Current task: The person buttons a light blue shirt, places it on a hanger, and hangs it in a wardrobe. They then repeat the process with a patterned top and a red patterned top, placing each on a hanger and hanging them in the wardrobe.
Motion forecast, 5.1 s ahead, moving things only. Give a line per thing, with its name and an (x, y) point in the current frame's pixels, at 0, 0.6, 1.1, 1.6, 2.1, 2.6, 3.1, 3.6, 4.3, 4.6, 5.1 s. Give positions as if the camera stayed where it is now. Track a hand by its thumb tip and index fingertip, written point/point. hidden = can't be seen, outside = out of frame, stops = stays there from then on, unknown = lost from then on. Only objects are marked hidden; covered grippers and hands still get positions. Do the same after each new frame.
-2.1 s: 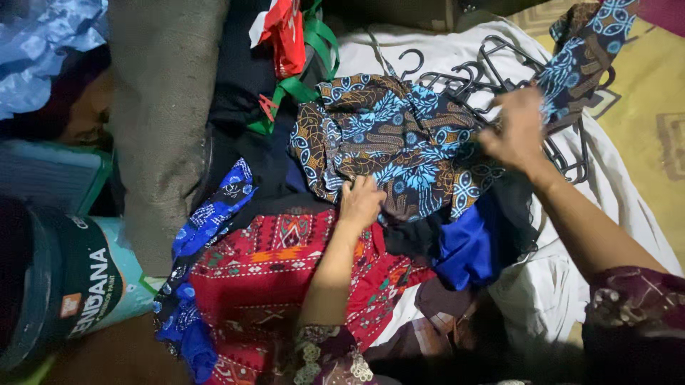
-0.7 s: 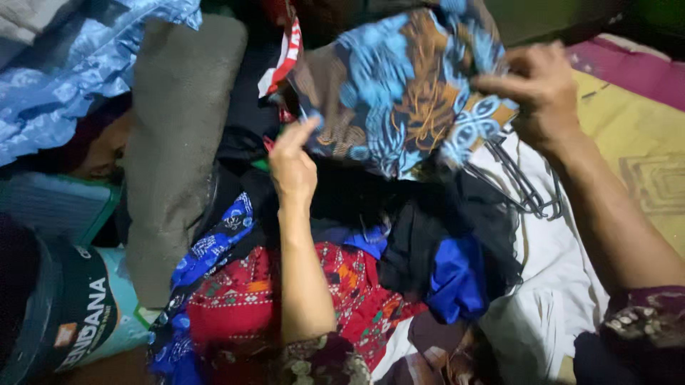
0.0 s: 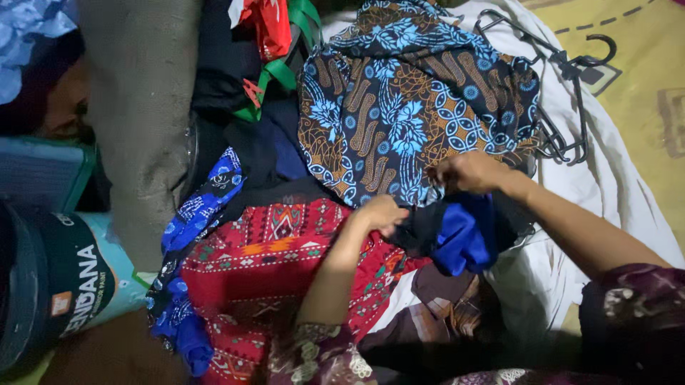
blue and brown batik top: (412, 107) (408, 105) (413, 102) (413, 102) (414, 101) (412, 102) (411, 104) (416, 117) (416, 128) (414, 131) (422, 111)
black plastic hanger: (565, 77) (565, 77) (565, 77) (565, 77) (565, 77) (565, 77) (565, 77) (541, 91) (575, 86) (602, 86) (508, 144)
left hand: (404, 211)/(395, 221) (397, 155)/(403, 159) (396, 159)/(396, 173) (404, 158)/(406, 168) (398, 159)/(398, 166) (402, 158)/(399, 164) (424, 163)/(418, 171) (413, 153)/(406, 149) (393, 153)/(365, 134) (388, 155)/(377, 149) (386, 128)/(384, 127)
right hand: (449, 183)/(439, 174) (417, 174)/(421, 155) (412, 172)/(412, 162) (415, 158)/(411, 160) (410, 156)/(417, 152) (409, 160)/(414, 154) (477, 97)/(480, 93) (548, 103)/(549, 108) (542, 102)/(555, 83) (568, 78)/(571, 69) (478, 141)/(464, 119)

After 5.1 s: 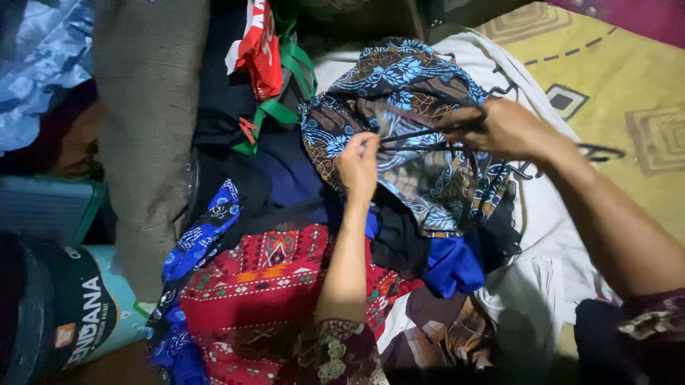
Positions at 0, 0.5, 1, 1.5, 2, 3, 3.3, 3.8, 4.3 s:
blue and brown batik top: (407, 123) (407, 118) (414, 111) (407, 111) (404, 135) (414, 129) (408, 130) (405, 129) (399, 127)
black plastic hanger: (471, 134) (438, 119) (361, 50) (403, 135) (411, 228) stops
left hand: (375, 141)/(373, 141) (367, 140)/(361, 129) (317, 123)/(311, 106) (320, 156)/(328, 146) (373, 202)/(376, 195) (406, 152)/(406, 162) (414, 143)/(417, 148) (412, 147)/(411, 153) (385, 129)/(381, 144)
right hand: (461, 143)/(445, 125) (435, 121)/(437, 95) (430, 198)/(416, 186) (523, 104)/(516, 106) (453, 165)/(438, 162) (433, 143)/(434, 135) (422, 160)/(421, 151) (424, 158)/(418, 151) (420, 171)/(416, 165)

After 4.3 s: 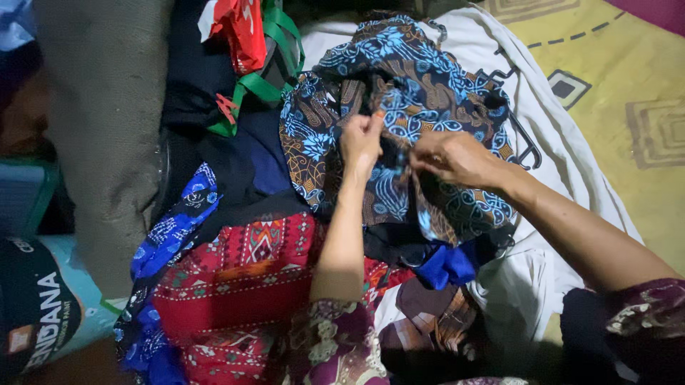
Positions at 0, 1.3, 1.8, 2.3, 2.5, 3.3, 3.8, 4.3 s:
blue and brown batik top: (401, 118) (402, 111) (391, 76) (329, 71) (303, 43) (377, 146) (386, 148) (384, 74)
black plastic hanger: (412, 251) (400, 208) (401, 129) hidden hidden hidden hidden outside
left hand: (386, 117)/(380, 134) (358, 197)/(365, 183) (321, 137)/(312, 121) (63, 144)/(70, 133) outside (184, 158)/(182, 146) (208, 161)/(195, 146) (262, 148)/(218, 112)
right hand: (421, 169)/(417, 162) (439, 214)/(420, 197) (470, 91)/(467, 84) outside outside outside (488, 9)/outside outside

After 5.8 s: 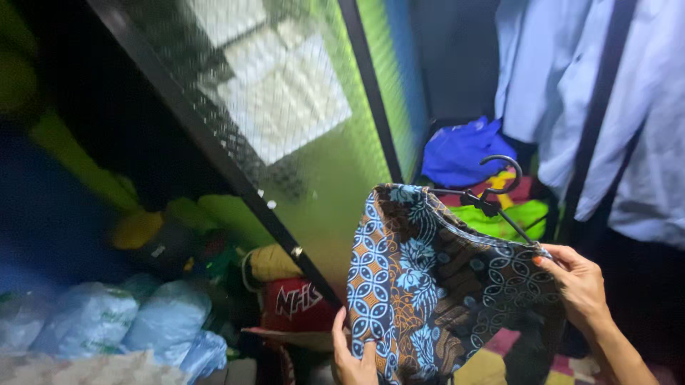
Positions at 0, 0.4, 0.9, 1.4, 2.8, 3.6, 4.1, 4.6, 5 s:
blue and brown batik top: (449, 294) (607, 243) (653, 110) outside outside outside outside stops
black plastic hanger: (482, 201) (608, 115) outside outside hidden hidden hidden hidden hidden
left hand: (367, 342)/(350, 315) (455, 267)/(458, 229) (515, 108)/(531, 73) outside (440, 4)/outside (432, 50)/(434, 31) (470, 77)/(462, 37) (479, 133)/(478, 93) (471, 210)/(466, 175)
right hand: (536, 260)/(534, 249) outside/(684, 195) outside outside outside (563, 87)/(609, 73) (524, 97)/(577, 44) (528, 130)/(567, 70) (516, 206)/(546, 151)

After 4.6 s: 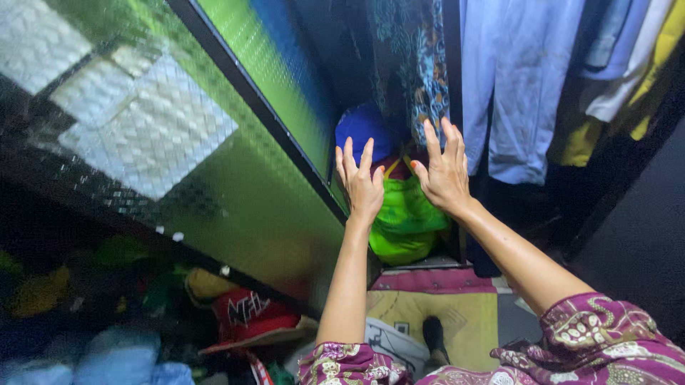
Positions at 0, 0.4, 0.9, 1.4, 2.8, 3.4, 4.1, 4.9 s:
left hand: (381, 169)/(371, 140) (382, 239)/(371, 216) outside/(339, 373) outside outside/(361, 380) outside outside outside
right hand: (414, 165)/(428, 123) (412, 231)/(421, 194) (390, 371)/(392, 338) outside (385, 373)/(382, 369) outside (333, 377)/(332, 381) (389, 352)/(374, 342)

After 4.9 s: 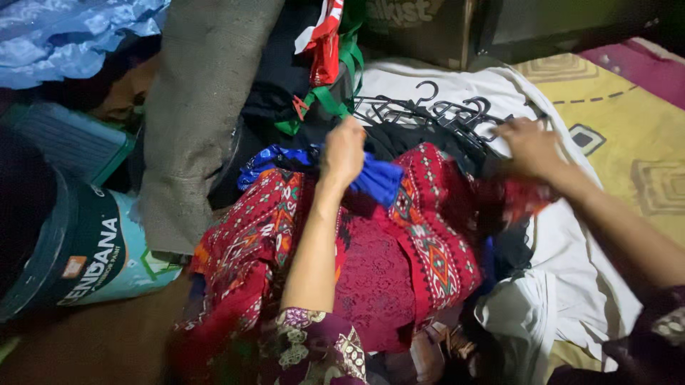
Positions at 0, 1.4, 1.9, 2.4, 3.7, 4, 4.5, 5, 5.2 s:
red patterned top: (364, 251) (394, 247) (404, 244) (412, 261) (396, 249) (408, 255) (416, 252) (440, 253) (411, 252)
black plastic hanger: (503, 123) (503, 123) (503, 123) (502, 172) (605, 106) (568, 119) (497, 142) (474, 168) (450, 200)
blue cloth with white print: (321, 169) (356, 190) stops
left hand: (355, 129)/(356, 131) (424, 207)/(415, 188) (380, 143)/(380, 151) (391, 211)/(383, 166) (384, 132)/(390, 131) (403, 118)/(392, 138) (363, 73)/(370, 73) (387, 113)/(385, 113) (391, 163)/(399, 160)
right hand: (498, 167)/(488, 135) (514, 210)/(517, 181) (494, 267)/(472, 253) (522, 195)/(522, 191) (612, 129)/(618, 122) (590, 135)/(599, 123) (503, 174)/(510, 165) (512, 195)/(506, 175) (477, 226)/(463, 202)

